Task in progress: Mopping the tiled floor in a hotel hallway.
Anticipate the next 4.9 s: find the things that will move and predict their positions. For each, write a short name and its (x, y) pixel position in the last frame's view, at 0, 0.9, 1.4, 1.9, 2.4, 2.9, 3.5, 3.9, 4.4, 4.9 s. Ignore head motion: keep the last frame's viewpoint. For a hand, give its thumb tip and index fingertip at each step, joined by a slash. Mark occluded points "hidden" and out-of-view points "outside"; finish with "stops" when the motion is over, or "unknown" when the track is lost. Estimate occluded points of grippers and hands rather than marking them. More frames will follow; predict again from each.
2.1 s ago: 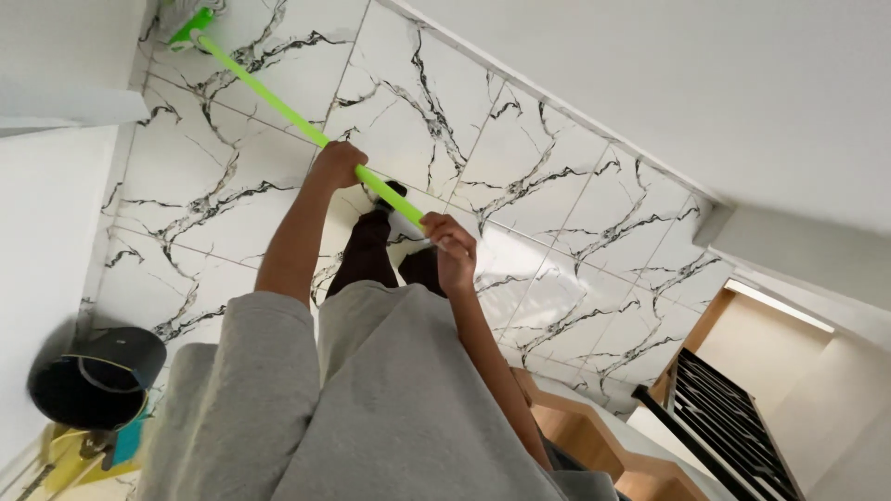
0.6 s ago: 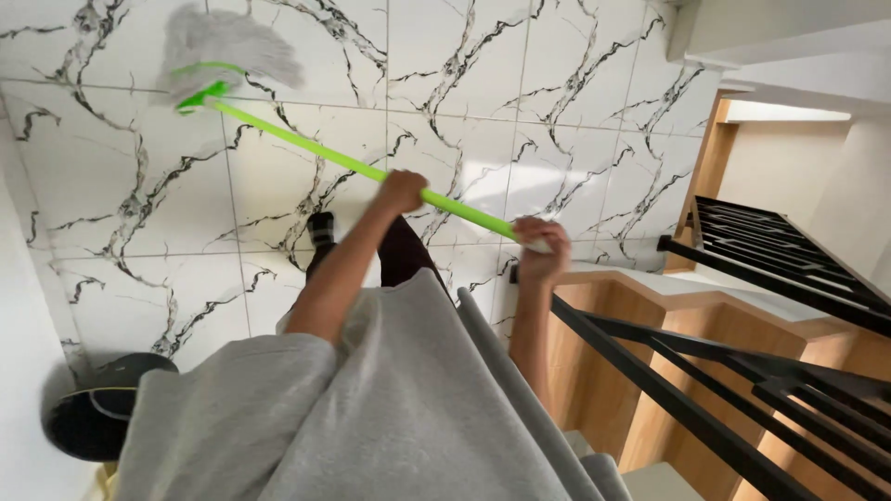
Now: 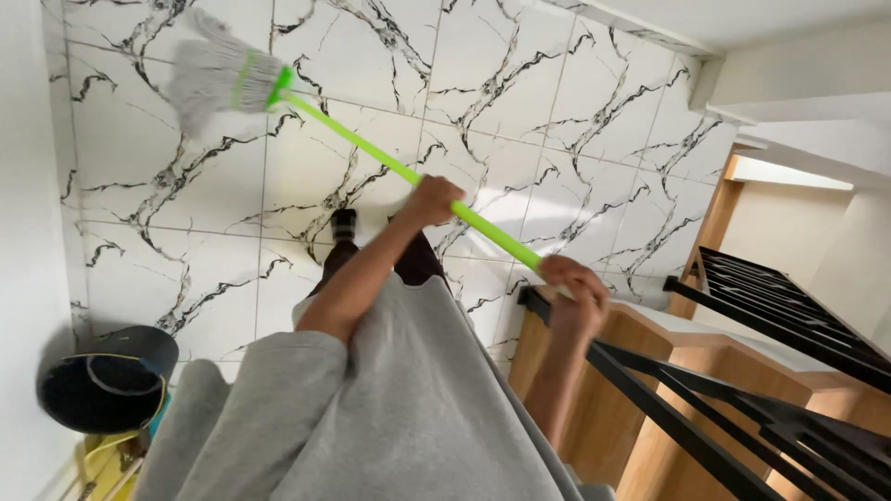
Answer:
string mop with green handle: (376, 153) (383, 146) (287, 121) (515, 247) (410, 175) (264, 141) (522, 269) (470, 251) (221, 203) (475, 272)
left hand: (454, 210)/(453, 208) (458, 221)/(460, 218) (373, 172)/(370, 170) (557, 318)/(559, 312) (488, 237)/(488, 237) (348, 181)/(346, 180) (555, 324)/(560, 322) (530, 313)/(531, 307) (311, 226)/(308, 225) (524, 329)/(524, 326)
right hand: (569, 283)/(559, 281) (582, 292)/(569, 286) (461, 242)/(451, 241) (698, 446)/(677, 445) (628, 316)/(613, 317) (435, 254)/(424, 256) (663, 460)/(650, 461) (694, 437)/(677, 438) (406, 281)/(404, 291) (677, 468)/(657, 476)

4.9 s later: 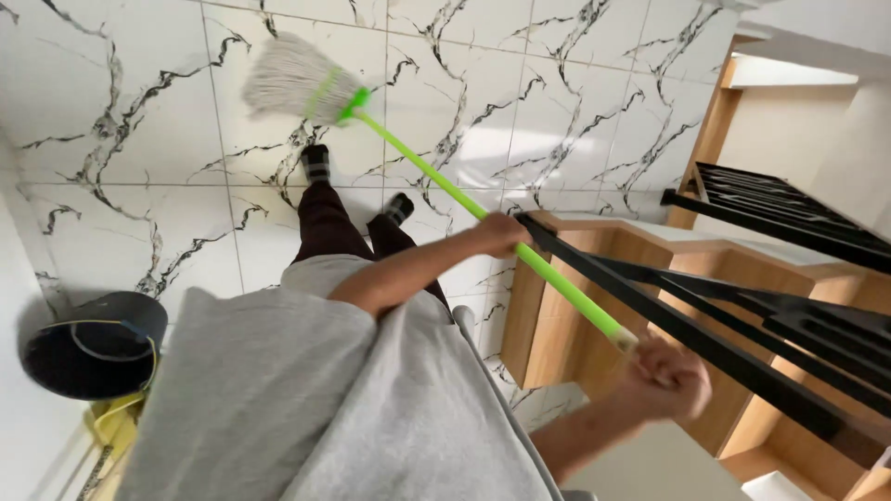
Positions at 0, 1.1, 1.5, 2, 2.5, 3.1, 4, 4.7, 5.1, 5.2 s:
string mop with green handle: (452, 191) (330, 186) (536, 251) (564, 294) (370, 234) (490, 254) (514, 270) (382, 182) (558, 224) (582, 231)
left hand: (514, 251)/(514, 248) (384, 214)/(381, 212) (553, 298)/(558, 300) (572, 339)/(575, 342) (416, 248)/(415, 246) (507, 290)/(506, 293) (529, 314)/(530, 314) (412, 234)/(412, 230) (546, 278)/(546, 274) (554, 273)/(557, 273)
right hand: (682, 364)/(660, 376) (510, 263)/(508, 274) (707, 428)/(694, 434) (715, 488)/(702, 489) (554, 312)/(544, 328) (626, 434)/(615, 445) (641, 471)/(632, 472) (472, 322)/(463, 312) (572, 379)/(562, 370) (569, 371)/(563, 368)

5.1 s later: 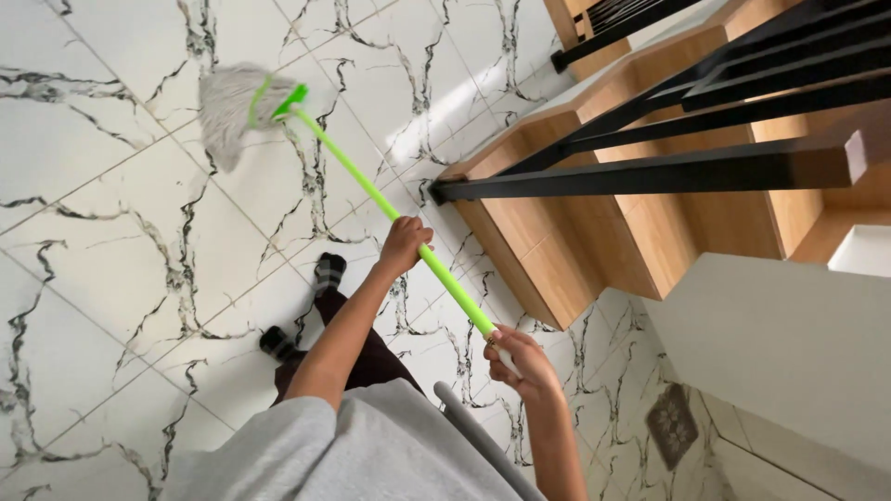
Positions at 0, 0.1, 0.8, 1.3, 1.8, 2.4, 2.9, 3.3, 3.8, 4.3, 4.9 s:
string mop with green handle: (373, 192) (407, 178) (434, 198) (439, 171) (441, 141) (429, 164) (416, 181) (417, 125) (440, 234) (459, 289) (437, 240)
left hand: (427, 244)/(422, 241) (438, 231)/(438, 229) (445, 276)/(459, 258) (440, 254)/(444, 249) (445, 218)/(443, 207) (436, 247)/(442, 242) (425, 274)/(428, 271) (417, 213)/(418, 211) (430, 347)/(432, 335) (458, 395)/(455, 383) (404, 344)/(405, 340)
right hand: (490, 332)/(480, 329) (484, 326)/(479, 326) (497, 330)/(492, 335) (463, 304)/(459, 294) (454, 257)/(449, 244) (458, 299)/(453, 284) (446, 336)/(437, 322) (435, 258)/(430, 248) (461, 417)/(450, 403) (491, 464)/(483, 457) (418, 413)/(420, 404)

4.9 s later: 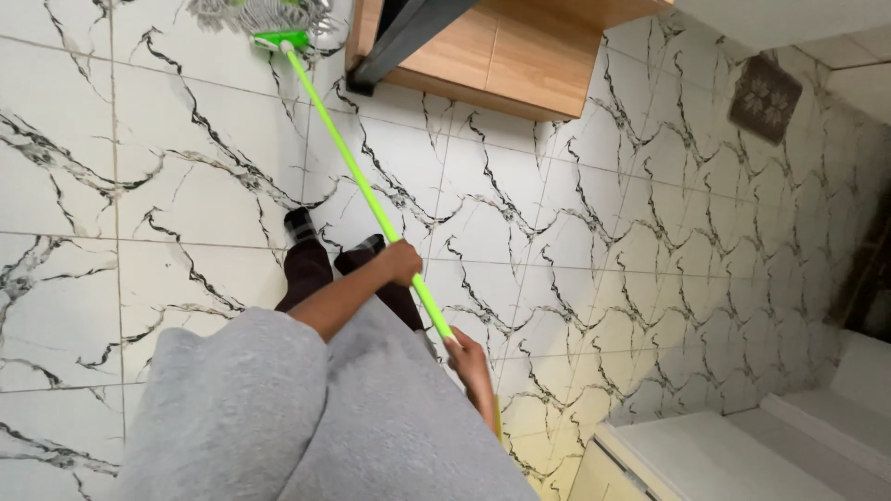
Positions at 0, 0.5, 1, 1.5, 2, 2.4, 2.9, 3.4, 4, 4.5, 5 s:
string mop with green handle: (362, 181) (404, 233) (389, 194) (409, 181) (490, 230) (550, 283) (456, 228) (469, 222) (599, 312) (456, 260) (404, 273)
left hand: (410, 284)/(409, 280) (456, 329)/(457, 321) (437, 288)/(437, 283) (453, 260)/(453, 253) (542, 294)/(536, 289) (594, 349)/(588, 341) (507, 260)/(501, 255) (522, 266)/(513, 262) (622, 373)/(612, 363) (505, 291)/(494, 283) (458, 295)/(451, 292)
right hand: (446, 343)/(447, 331) (505, 384)/(507, 370) (491, 344)/(490, 331) (512, 310)/(509, 297) (610, 345)/(609, 334) (701, 392)/(705, 400) (645, 289)/(639, 280) (649, 302)/(644, 310) (755, 467)/(746, 466) (640, 327)/(629, 327) (577, 336)/(572, 342)

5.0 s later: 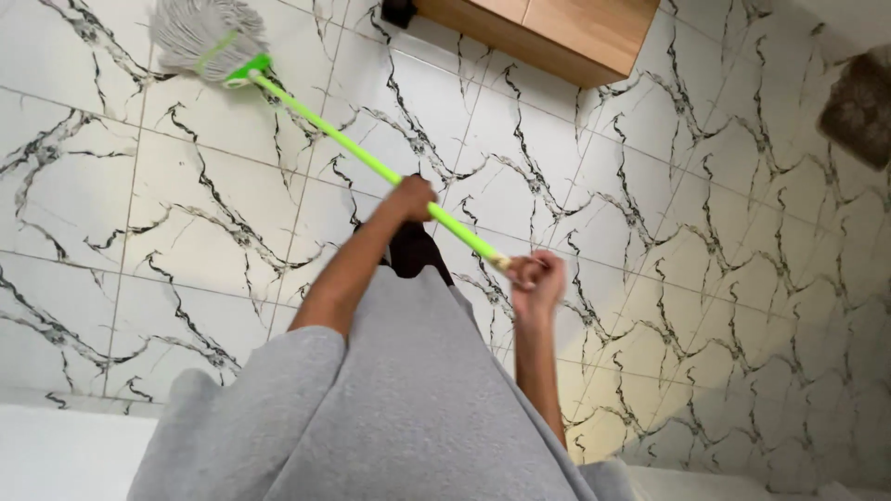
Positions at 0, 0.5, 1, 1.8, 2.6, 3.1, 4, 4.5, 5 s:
string mop with green handle: (362, 154) (551, 298) (407, 221) (509, 283) (501, 269) (377, 278) (428, 300) (336, 354) (453, 341)
left hand: (431, 214)/(426, 211) (588, 360)/(583, 350) (484, 267)/(482, 260) (572, 343)/(568, 341) (579, 299)/(579, 293) (447, 288)/(446, 279) (523, 310)/(522, 305) (416, 344)/(415, 341) (549, 373)/(549, 366)
right hand: (549, 258)/(540, 262) (744, 495)/(719, 485) (620, 319)/(609, 330) (741, 447)/(725, 451) (728, 331)/(723, 327) (513, 344)/(510, 341) (617, 328)/(621, 335) (475, 412)/(484, 401) (638, 372)/(651, 381)

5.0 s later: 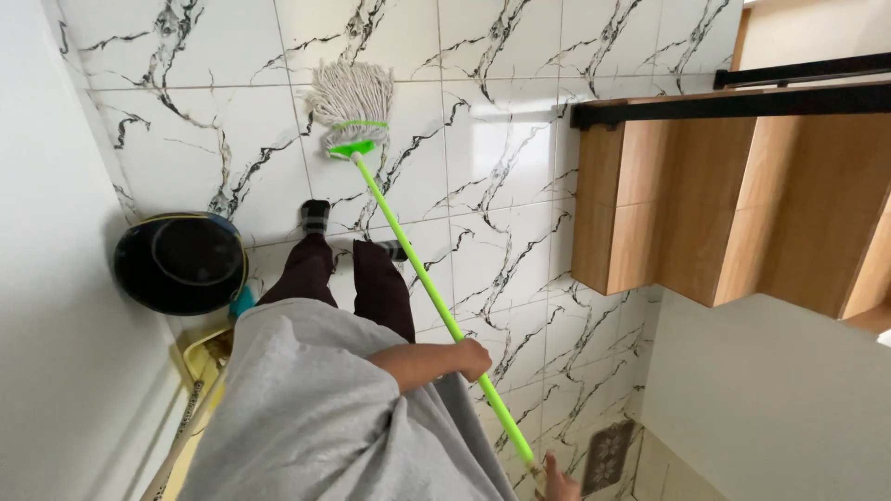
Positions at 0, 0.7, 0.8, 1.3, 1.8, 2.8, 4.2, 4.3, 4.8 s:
string mop with green handle: (425, 278) (312, 147) (333, 166) (387, 199) (223, 148) (454, 261) (453, 234) (468, 237) (366, 223)
left hand: (469, 374)/(470, 371) (352, 219)/(353, 218) (383, 251)/(384, 248) (458, 258)/(456, 254) (302, 197)/(306, 200) (512, 308)/(514, 308) (526, 265)/(520, 262) (537, 274)/(530, 271) (461, 251)/(459, 250)
right hand: (542, 430)/(532, 447) (393, 307)/(404, 306) (430, 343)/(435, 344) (555, 313)/(556, 320) (356, 270)/(363, 265) (665, 383)/(639, 395) (648, 380)/(623, 396) (664, 383)/(638, 397) (635, 280)/(614, 290)

